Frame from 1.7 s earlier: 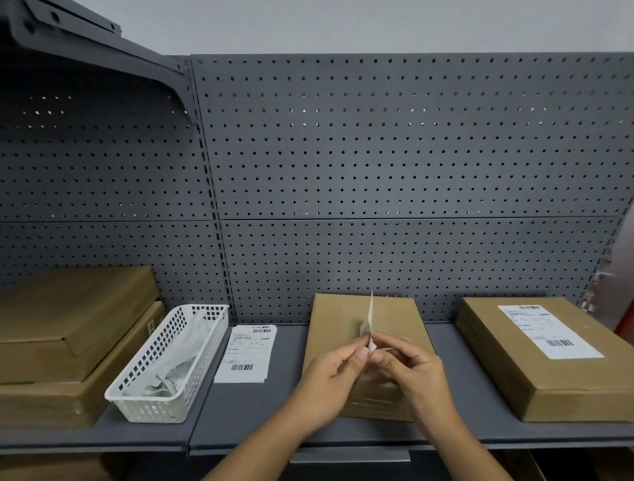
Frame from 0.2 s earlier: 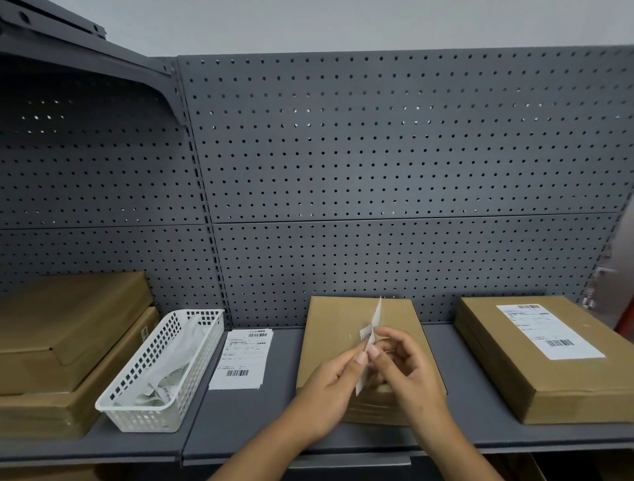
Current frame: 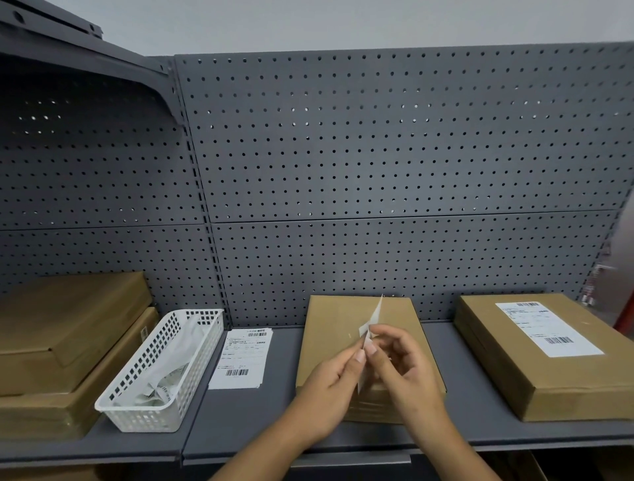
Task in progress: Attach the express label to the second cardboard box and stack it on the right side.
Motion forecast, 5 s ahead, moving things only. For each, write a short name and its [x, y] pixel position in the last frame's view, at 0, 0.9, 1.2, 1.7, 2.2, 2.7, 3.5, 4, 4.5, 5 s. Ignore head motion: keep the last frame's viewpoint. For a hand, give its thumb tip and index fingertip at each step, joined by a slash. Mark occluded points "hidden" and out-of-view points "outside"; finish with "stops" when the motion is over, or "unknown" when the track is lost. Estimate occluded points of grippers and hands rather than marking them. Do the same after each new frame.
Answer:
white express label: [369, 337] [359, 344] [338, 334] [340, 331] [280, 327] [112, 343] [35, 375] [52, 365] [211, 330] [346, 328]
translucent label backing paper: hidden [390, 318] [379, 324] [384, 326] [400, 315] [273, 291] [170, 352] stops
left hand: [364, 350]/[380, 340] [351, 339]/[365, 342] [318, 324]/[329, 329] [314, 321]/[324, 325] [231, 330]/[242, 331] [47, 363]/[64, 357] outside [4, 366]/[22, 362] [209, 340]/[219, 335] [358, 366]/[362, 351]
right hand: [371, 348]/[369, 333] [366, 344]/[365, 348] [393, 337]/[393, 343] [382, 333]/[383, 333] [421, 320]/[413, 319] [261, 319]/[255, 302] [149, 371]/[160, 375] [179, 347]/[168, 356] [266, 323]/[255, 330] [367, 339]/[362, 333]

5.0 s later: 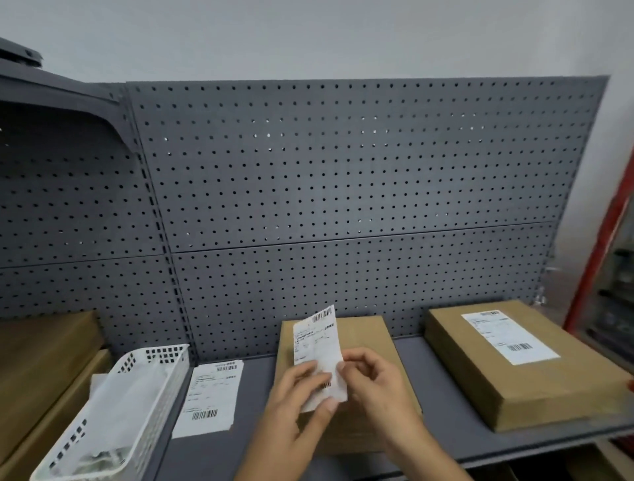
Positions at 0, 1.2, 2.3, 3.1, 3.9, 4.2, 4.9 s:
white express label: [319, 357] [337, 347] [333, 358] [335, 360] stops
left hand: [334, 398]/[336, 381] [320, 363]/[319, 345] [325, 369]/[319, 350] [328, 345]/[310, 333] [322, 330]/[304, 332] [310, 327]/[304, 328] [307, 319]/[302, 326]
right hand: [342, 367]/[336, 361] [353, 359]/[351, 346] [342, 359]/[346, 330] [341, 338]/[368, 328] [346, 329]/[373, 325] [362, 333]/[370, 331] [367, 331]/[363, 330]

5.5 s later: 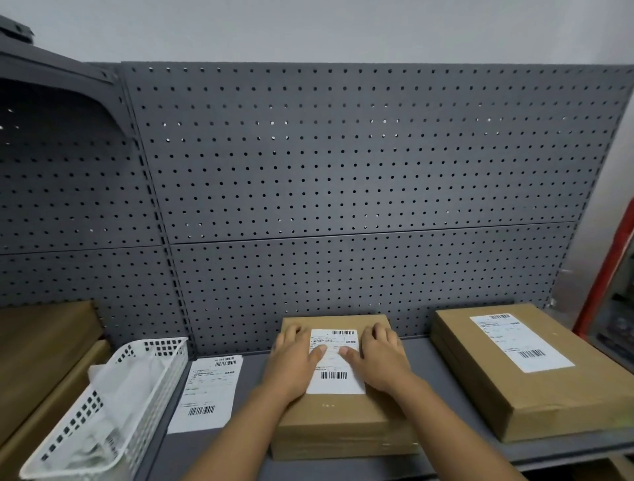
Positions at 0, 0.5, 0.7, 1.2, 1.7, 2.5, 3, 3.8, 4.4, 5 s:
white express label: [335, 361] [336, 363] [336, 366] [342, 365] [341, 362] [340, 364] [341, 362] [506, 302] stops
taped cardboard box: [341, 385] [341, 385] [341, 385] [341, 385] [341, 385] [341, 385] [341, 385] [349, 390] [322, 389] [394, 346]
left hand: [321, 343]/[310, 330] [324, 347]/[327, 333] [323, 353]/[330, 333] [329, 357]/[335, 341] [329, 364]/[337, 349] [330, 392]/[340, 375] [324, 403]/[336, 389] [298, 407]/[300, 386] [271, 405]/[275, 382] [336, 357]/[342, 339]
right hand: [344, 345]/[367, 329] [350, 353]/[347, 361] [349, 353]/[346, 363] [355, 357]/[342, 363] [358, 367]/[349, 375] [379, 399]/[356, 387] [393, 408]/[366, 401] [403, 387]/[400, 377] [376, 383]/[376, 370] [461, 346]/[451, 338]

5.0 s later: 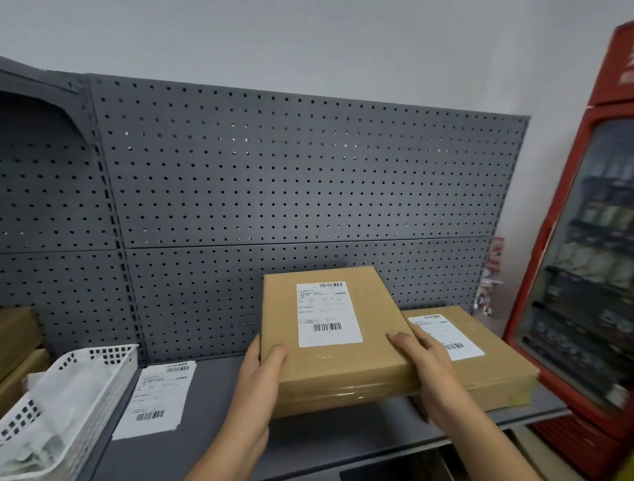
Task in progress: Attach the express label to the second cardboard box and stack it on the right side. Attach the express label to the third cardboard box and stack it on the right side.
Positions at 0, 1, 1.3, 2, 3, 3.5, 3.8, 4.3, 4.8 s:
taped cardboard box: [335, 337] [470, 319] [468, 325] [470, 324] [433, 323] stops
plain cardboard box: [14, 337] [14, 337] [14, 337] [14, 337] [14, 337] [14, 337] [14, 337] [14, 337] outside
left hand: [284, 349]/[290, 333] [447, 322]/[416, 304] [450, 328]/[416, 314] [443, 328]/[422, 322] [321, 358]/[315, 329] [134, 380]/[137, 348] outside outside outside
right hand: [388, 334]/[382, 329] [519, 309]/[507, 306] [513, 317]/[501, 312] [517, 316]/[505, 316] [415, 323]/[410, 307] [260, 330]/[265, 308] [144, 344]/[161, 318] outside/[25, 356] outside

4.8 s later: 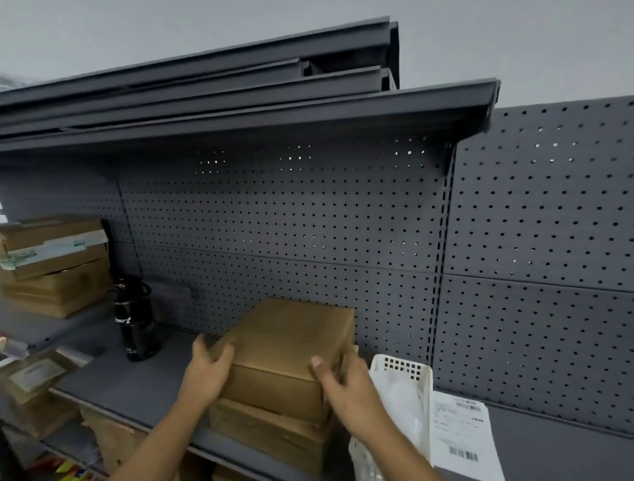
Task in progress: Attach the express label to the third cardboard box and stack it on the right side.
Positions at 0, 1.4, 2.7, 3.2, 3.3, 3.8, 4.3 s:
plain cardboard box: [282, 352] [383, 363] outside outside outside stops
left hand: [234, 338]/[204, 330] [332, 361]/[304, 346] outside/[562, 462] outside/[560, 459] [590, 477]/[556, 455] [508, 473]/[483, 443] [498, 471]/[498, 473]
right hand: [313, 355]/[327, 342] [458, 383]/[450, 364] outside outside outside outside outside

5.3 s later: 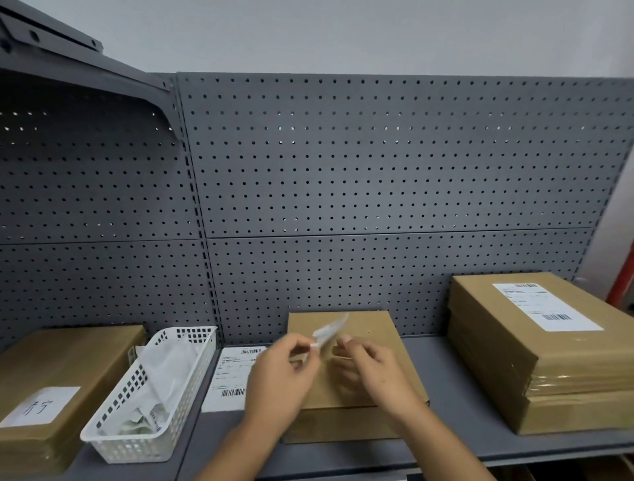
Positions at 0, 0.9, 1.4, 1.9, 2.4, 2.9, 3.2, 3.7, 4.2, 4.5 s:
white express label: [329, 330] [330, 332] [333, 336] [335, 326] [338, 326] [342, 327] [350, 359] [356, 361] [349, 370] [350, 367]
left hand: [316, 352]/[317, 351] [329, 356]/[333, 334] [331, 359]/[333, 334] [331, 357]/[335, 331] [338, 360]/[340, 331] [348, 367]/[345, 332] [335, 359]/[347, 341] [339, 356]/[352, 350] [339, 358]/[349, 354] [339, 354]/[345, 354]
right hand: [345, 339]/[331, 348] [341, 349]/[325, 340] [342, 354]/[330, 341] [349, 354]/[336, 334] [347, 354]/[335, 333] [348, 354]/[340, 333] [361, 339]/[363, 313] [348, 350]/[344, 347] [338, 356]/[348, 357] [341, 352]/[343, 354]

